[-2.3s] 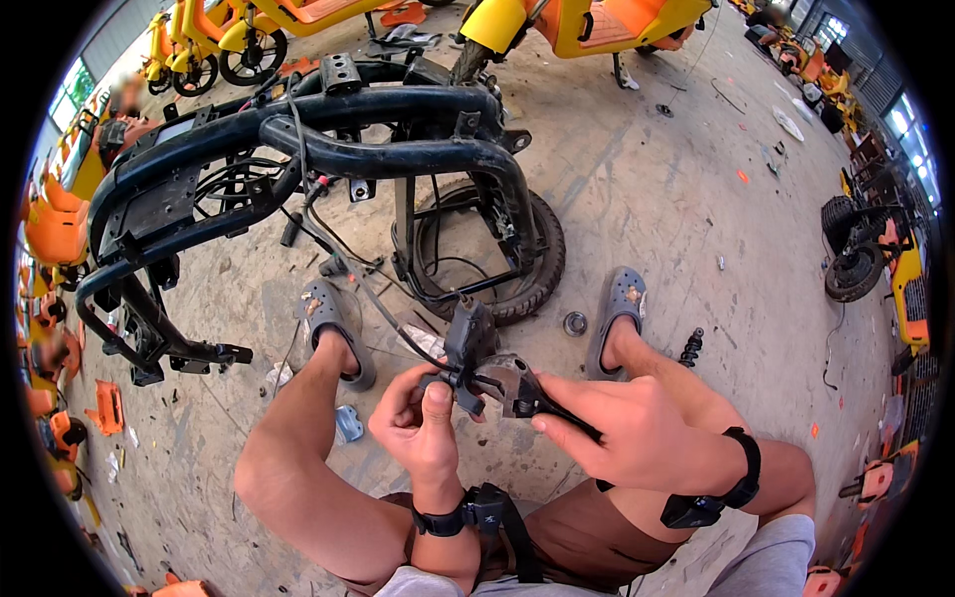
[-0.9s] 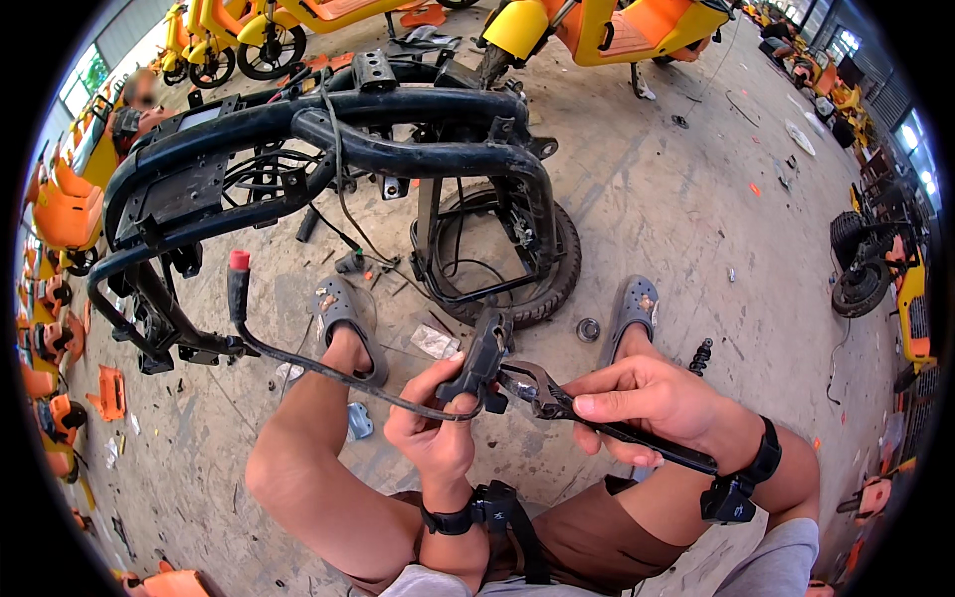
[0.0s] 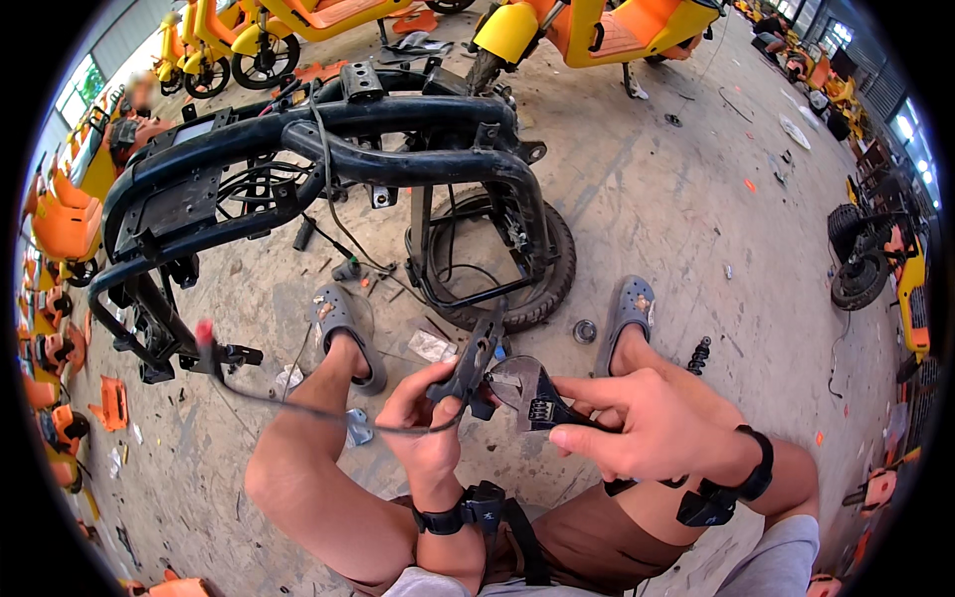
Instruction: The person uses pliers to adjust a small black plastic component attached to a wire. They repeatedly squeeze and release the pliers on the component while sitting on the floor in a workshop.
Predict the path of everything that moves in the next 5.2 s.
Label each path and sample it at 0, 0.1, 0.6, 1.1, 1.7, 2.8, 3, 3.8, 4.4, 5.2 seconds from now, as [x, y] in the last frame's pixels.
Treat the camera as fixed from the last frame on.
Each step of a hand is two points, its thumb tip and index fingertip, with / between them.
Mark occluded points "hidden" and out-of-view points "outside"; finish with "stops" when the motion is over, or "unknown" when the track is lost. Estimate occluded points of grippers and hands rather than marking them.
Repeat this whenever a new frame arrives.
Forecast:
black adjustable wrench: [567, 415] [560, 412] [570, 410] [575, 422] [555, 407] [569, 413] [565, 411] [568, 410] [564, 429] [554, 400]
black brake lever assembly with cable: [475, 366] [474, 364] [478, 353] [468, 363] [475, 353] [489, 357] [489, 355] [460, 344] [466, 359] [486, 354]
left hand: [456, 403]/[443, 361] [457, 398]/[446, 358] [460, 386]/[448, 355] [453, 401]/[434, 364] [452, 389]/[449, 360] [473, 389]/[457, 360] [468, 384]/[461, 360] [435, 380]/[435, 355] [453, 400]/[435, 365] [451, 381]/[452, 363]
right hand: [561, 438]/[543, 386] [558, 442]/[549, 379] [559, 429]/[545, 386] [570, 420]/[538, 406] [559, 433]/[552, 372] [563, 436]/[550, 374] [561, 434]/[555, 367] [573, 429]/[548, 370] [556, 425]/[526, 387] [579, 418]/[544, 379]

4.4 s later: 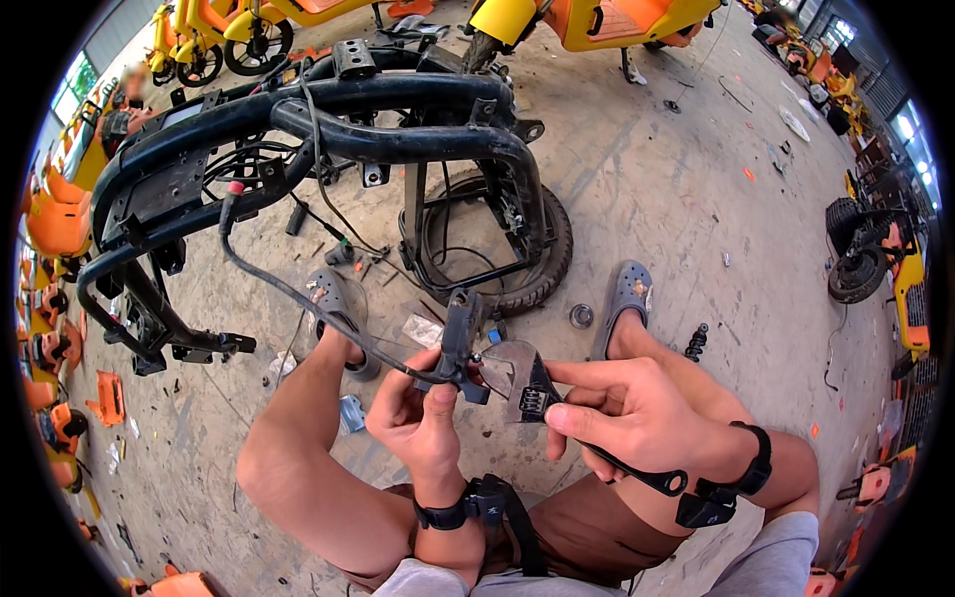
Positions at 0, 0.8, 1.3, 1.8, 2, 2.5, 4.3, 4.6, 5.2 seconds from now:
black adjustable wrench: [563, 416] [552, 386] [562, 402] [565, 416] [570, 417] [560, 395] [556, 389] [555, 378] [572, 405]
black brake lever assembly with cable: [460, 343] [481, 338] [465, 337] [466, 343] [471, 350] [479, 342] [486, 336] [495, 329] [479, 331]
left hand: [447, 386]/[428, 350] [444, 367]/[446, 348] [431, 374]/[432, 345] [445, 388]/[431, 349] [455, 390]/[435, 353] [464, 371]/[452, 347] [459, 361]/[458, 344] [462, 351]/[469, 338] [453, 371]/[449, 338]
right hand: [554, 412]/[523, 372] [578, 405]/[541, 364] [562, 415]/[544, 352] [560, 409]/[525, 380] [564, 409]/[530, 394] [557, 408]/[542, 348] [563, 407]/[543, 357] [576, 392]/[546, 350] [561, 403]/[539, 366]

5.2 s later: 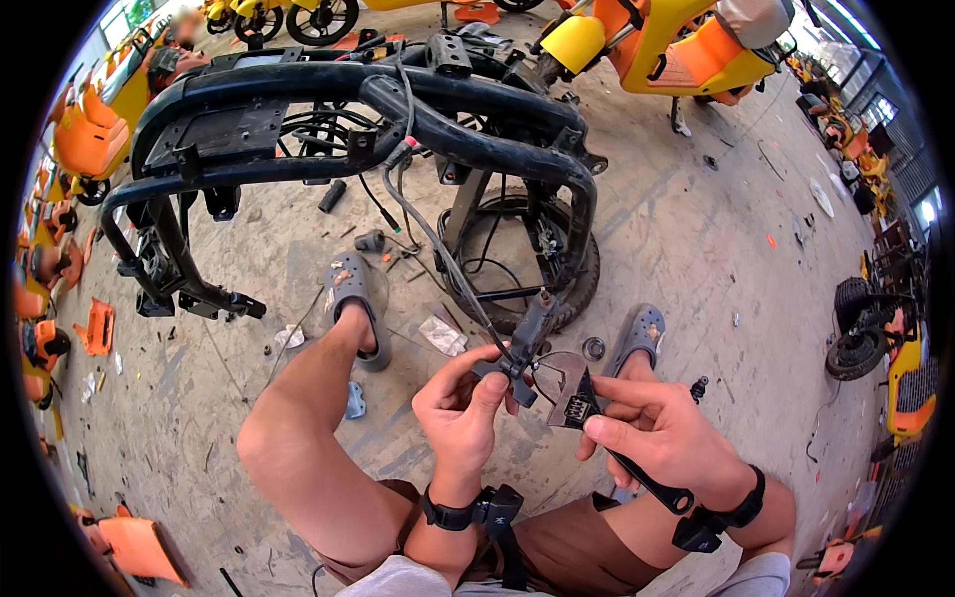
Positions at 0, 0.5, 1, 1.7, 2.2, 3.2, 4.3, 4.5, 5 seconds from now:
black adjustable wrench: [600, 427] [592, 424] [581, 395] [599, 429] [597, 425] [598, 437] [591, 440] [602, 442] [582, 417]
black brake lever assembly with cable: [525, 345] [526, 351] [532, 341] [516, 351] [532, 354] [518, 362] [510, 371] [514, 375] [510, 348]
left hand: [496, 378]/[492, 346] [508, 375]/[500, 351] [493, 359]/[500, 351] [492, 383]/[483, 348] [513, 379]/[502, 354] [494, 389]/[484, 352] [489, 396]/[478, 356] [488, 405]/[482, 357] [476, 373]/[469, 353]
right hand: [593, 423]/[573, 387] [586, 431]/[575, 384] [607, 417]/[580, 379] [591, 426]/[563, 394] [592, 421]/[570, 390] [592, 428]/[563, 401] [587, 435]/[564, 400] [599, 435]/[564, 416] [575, 440]/[578, 381]

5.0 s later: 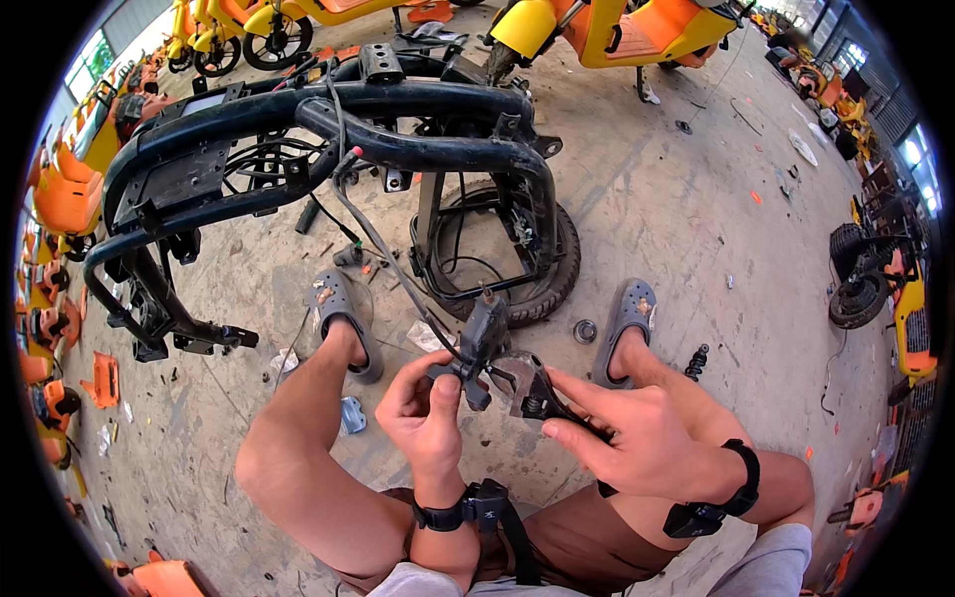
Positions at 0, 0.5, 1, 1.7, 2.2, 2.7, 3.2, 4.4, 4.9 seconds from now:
black adjustable wrench: [560, 409] [557, 408] [549, 395] [569, 424] [571, 424] [571, 410] [553, 392] [585, 423] [576, 418]
left hand: [447, 375]/[442, 355] [452, 367]/[454, 353] [451, 354]/[462, 358] [447, 382]/[442, 351] [454, 382]/[444, 352] [449, 369]/[449, 348] [445, 360]/[461, 355] [456, 387]/[447, 351] [475, 378]/[461, 355]
right hand: [555, 433]/[550, 372] [553, 430]/[548, 370] [591, 421]/[544, 383] [566, 430]/[546, 383] [568, 432]/[548, 377] [570, 427]/[560, 359] [586, 418]/[547, 369] [577, 419]/[547, 424] [571, 426]/[546, 406]

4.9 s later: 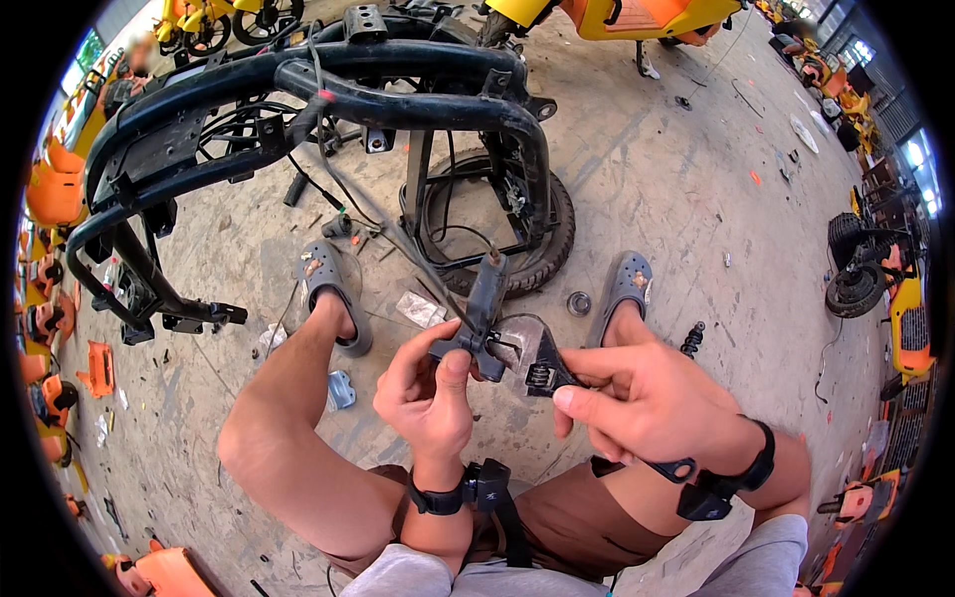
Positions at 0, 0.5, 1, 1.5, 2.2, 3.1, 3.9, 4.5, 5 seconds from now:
black adjustable wrench: [570, 394] [563, 379] [570, 393] [554, 375] [619, 350] [591, 319] [589, 334] [601, 342] [597, 344]
black brake lever assembly with cable: [479, 313] [480, 311] [470, 310] [483, 313] [506, 332] [512, 306] [507, 317] [523, 320] [520, 322]
left hand: [462, 349]/[448, 325] [418, 326]/[445, 334] [432, 355]/[431, 320] [450, 350]/[442, 324] [471, 370]/[464, 328] [493, 331]/[483, 312] [493, 351]/[475, 323] [507, 356]/[486, 330] [503, 361]/[480, 332]
right hand: [565, 403]/[538, 381] [579, 392]/[547, 338] [568, 407]/[531, 369] [574, 398]/[547, 345] [557, 370]/[554, 364] [534, 328]/[538, 347] [532, 337]/[530, 354] [551, 329]/[543, 353] [548, 345]/[538, 366]

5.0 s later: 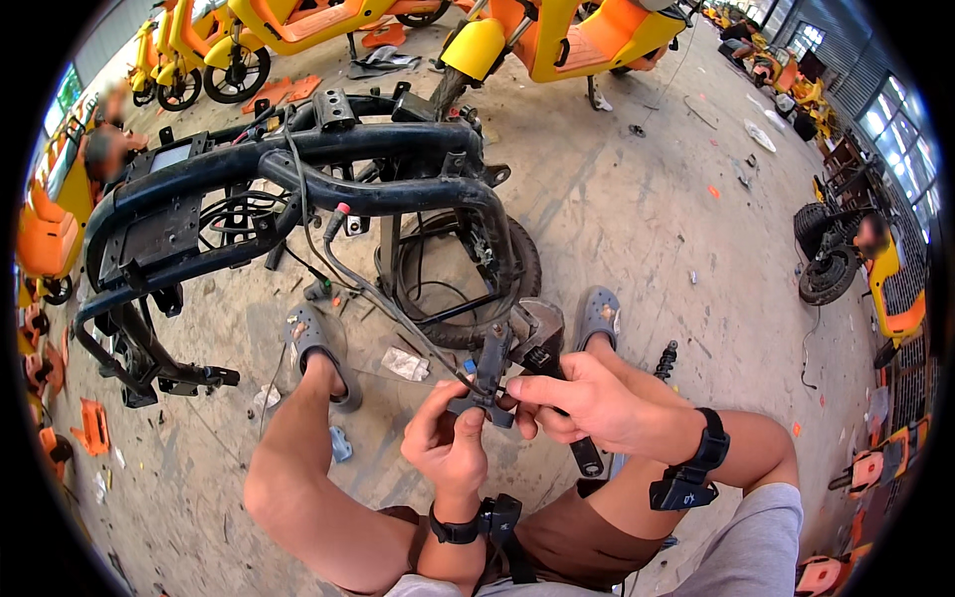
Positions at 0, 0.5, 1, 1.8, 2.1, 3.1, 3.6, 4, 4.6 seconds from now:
black adjustable wrench: [558, 384] [560, 376] [562, 377] [562, 378] [564, 379] [562, 371] [560, 371] [555, 382] [535, 408]
black brake lever assembly with cable: [491, 373] [492, 374] [493, 373] [489, 371] [486, 372] [497, 379] [500, 377] [489, 382] [440, 457]
left hand: [481, 407]/[459, 384] [482, 406]/[462, 383] [484, 404]/[464, 378] [459, 414]/[455, 382] [449, 409]/[456, 377] [447, 392]/[469, 364] [459, 413]/[473, 364] [434, 397]/[469, 348] [421, 376]/[465, 412]
right hand: [516, 390]/[511, 408] [516, 384]/[518, 405] [517, 393]/[514, 397] [509, 398]/[506, 398] [513, 399]/[508, 397] [510, 409]/[523, 374] [509, 406]/[521, 366] [501, 416]/[521, 369] [507, 430]/[503, 427]

